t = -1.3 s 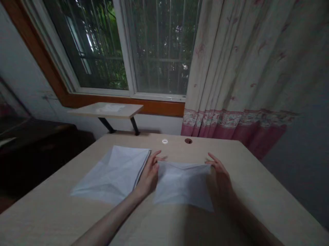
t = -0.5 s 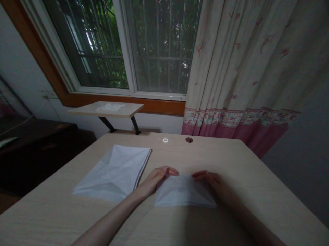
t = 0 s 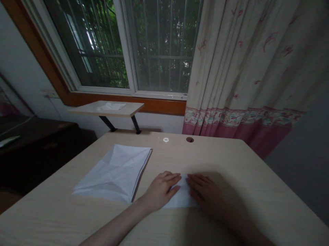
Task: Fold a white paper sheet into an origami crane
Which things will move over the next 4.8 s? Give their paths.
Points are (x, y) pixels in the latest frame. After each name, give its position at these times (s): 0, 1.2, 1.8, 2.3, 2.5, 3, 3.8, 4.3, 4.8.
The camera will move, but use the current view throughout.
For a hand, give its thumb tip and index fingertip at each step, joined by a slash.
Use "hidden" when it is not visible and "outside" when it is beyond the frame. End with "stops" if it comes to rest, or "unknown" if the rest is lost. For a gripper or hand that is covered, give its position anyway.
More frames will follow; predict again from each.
white paper sheet: (184, 193) (184, 189) (185, 190) (184, 189) (184, 188) (184, 186) (187, 187) (188, 192) (186, 188)
left hand: (179, 188)/(183, 178) (182, 191)/(182, 175) (182, 195)/(182, 174) (183, 208)/(182, 175) (183, 207)/(184, 178) (182, 198)/(182, 194) (174, 183)/(181, 176) (170, 183)/(178, 179) (170, 178)/(176, 172)

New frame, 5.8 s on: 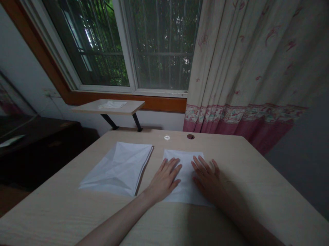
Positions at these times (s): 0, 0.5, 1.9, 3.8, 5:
white paper sheet: (186, 176) (186, 177) (188, 174) (176, 183) (178, 185)
left hand: (179, 179)/(184, 167) (180, 183)/(183, 170) (181, 184)/(185, 174) (158, 162)/(160, 149) (177, 177)/(181, 169)
right hand: (197, 175)/(190, 164) (196, 178)/(190, 168) (202, 170)/(202, 158) (200, 178)/(186, 170) (191, 192)/(183, 186)

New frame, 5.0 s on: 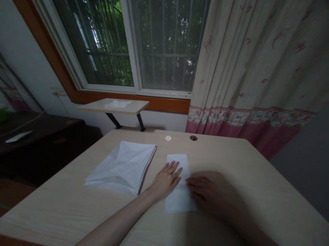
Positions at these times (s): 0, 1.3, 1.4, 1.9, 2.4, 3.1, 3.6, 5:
white paper sheet: (180, 186) (184, 188) (184, 188) (182, 187) (181, 183) (181, 181) (181, 183) (194, 181)
left hand: (179, 178)/(183, 170) (183, 184)/(184, 169) (183, 184)/(184, 169) (178, 175)/(180, 164) (172, 170)/(176, 159) (167, 169)/(175, 157) (177, 166)/(171, 155) (190, 205)/(195, 184)
right hand: (193, 194)/(185, 188) (191, 208)/(189, 172) (191, 209)/(189, 172) (191, 207)/(189, 171) (191, 198)/(189, 172) (192, 193)/(188, 174) (196, 187)/(189, 171) (216, 171)/(202, 168)

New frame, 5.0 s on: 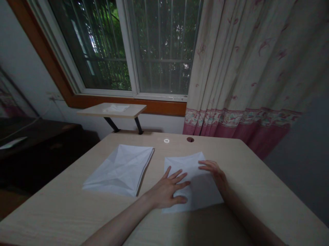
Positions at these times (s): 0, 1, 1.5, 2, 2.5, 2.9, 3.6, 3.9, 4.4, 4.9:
white paper sheet: (191, 182) (189, 179) (189, 179) (190, 178) (190, 178) (190, 178) (184, 180) (179, 185) (178, 187) (180, 190)
left hand: (187, 205)/(192, 184) (182, 191)/(187, 180) (185, 202)/(184, 175) (186, 201)/(186, 176) (186, 198)/(189, 179) (186, 198)/(187, 176) (170, 168)/(168, 154) (163, 162)/(167, 152) (168, 163)/(172, 160) (178, 180)/(183, 170)
right hand: (212, 171)/(199, 169) (203, 172)/(202, 158) (202, 172)/(201, 156) (202, 170)/(199, 161) (199, 179)/(198, 159) (200, 180)/(200, 156) (198, 181)/(199, 160) (204, 181)/(192, 173) (195, 190)/(186, 185) (191, 193)/(184, 182)

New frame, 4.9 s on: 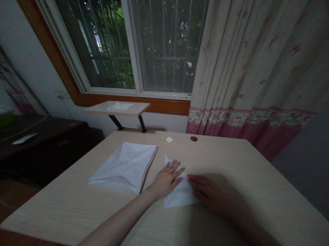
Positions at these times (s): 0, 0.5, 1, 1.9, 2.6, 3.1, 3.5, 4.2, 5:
white paper sheet: (182, 189) (183, 189) (182, 189) (182, 189) (182, 188) (181, 188) (180, 186) (183, 183) (189, 176)
left hand: (182, 179)/(186, 169) (181, 179)/(184, 169) (182, 178)/(179, 164) (181, 178)/(174, 161) (180, 177)/(174, 161) (178, 174)/(175, 162) (170, 161)/(174, 156) (161, 153)/(164, 151) (169, 165)/(168, 155)
right hand: (194, 193)/(187, 181) (195, 192)/(185, 181) (195, 198)/(186, 180) (193, 204)/(187, 180) (191, 207)/(185, 181) (193, 200)/(186, 184) (196, 192)/(188, 184) (202, 181)/(195, 173) (205, 170)/(207, 157)

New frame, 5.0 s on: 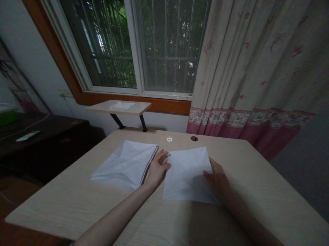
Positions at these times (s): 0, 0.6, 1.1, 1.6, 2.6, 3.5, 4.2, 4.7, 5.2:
white paper sheet: (189, 175) (188, 177) (187, 176) (185, 176) (185, 178) (199, 184) (199, 187) (197, 186) (195, 182)
left hand: (169, 164)/(168, 154) (165, 155)/(167, 152) (170, 156)/(174, 156) (166, 154)/(173, 148) (177, 166)/(180, 156) (188, 188)/(196, 181) (190, 201)/(198, 187) (183, 199)/(195, 178) (174, 186)/(186, 171)
right hand: (204, 169)/(207, 157) (204, 176)/(197, 171) (196, 188)/(190, 179) (195, 192)/(189, 178) (195, 188)/(190, 176) (215, 169)/(212, 157) (202, 176)/(196, 170) (207, 176)/(197, 168) (210, 173)/(201, 164)

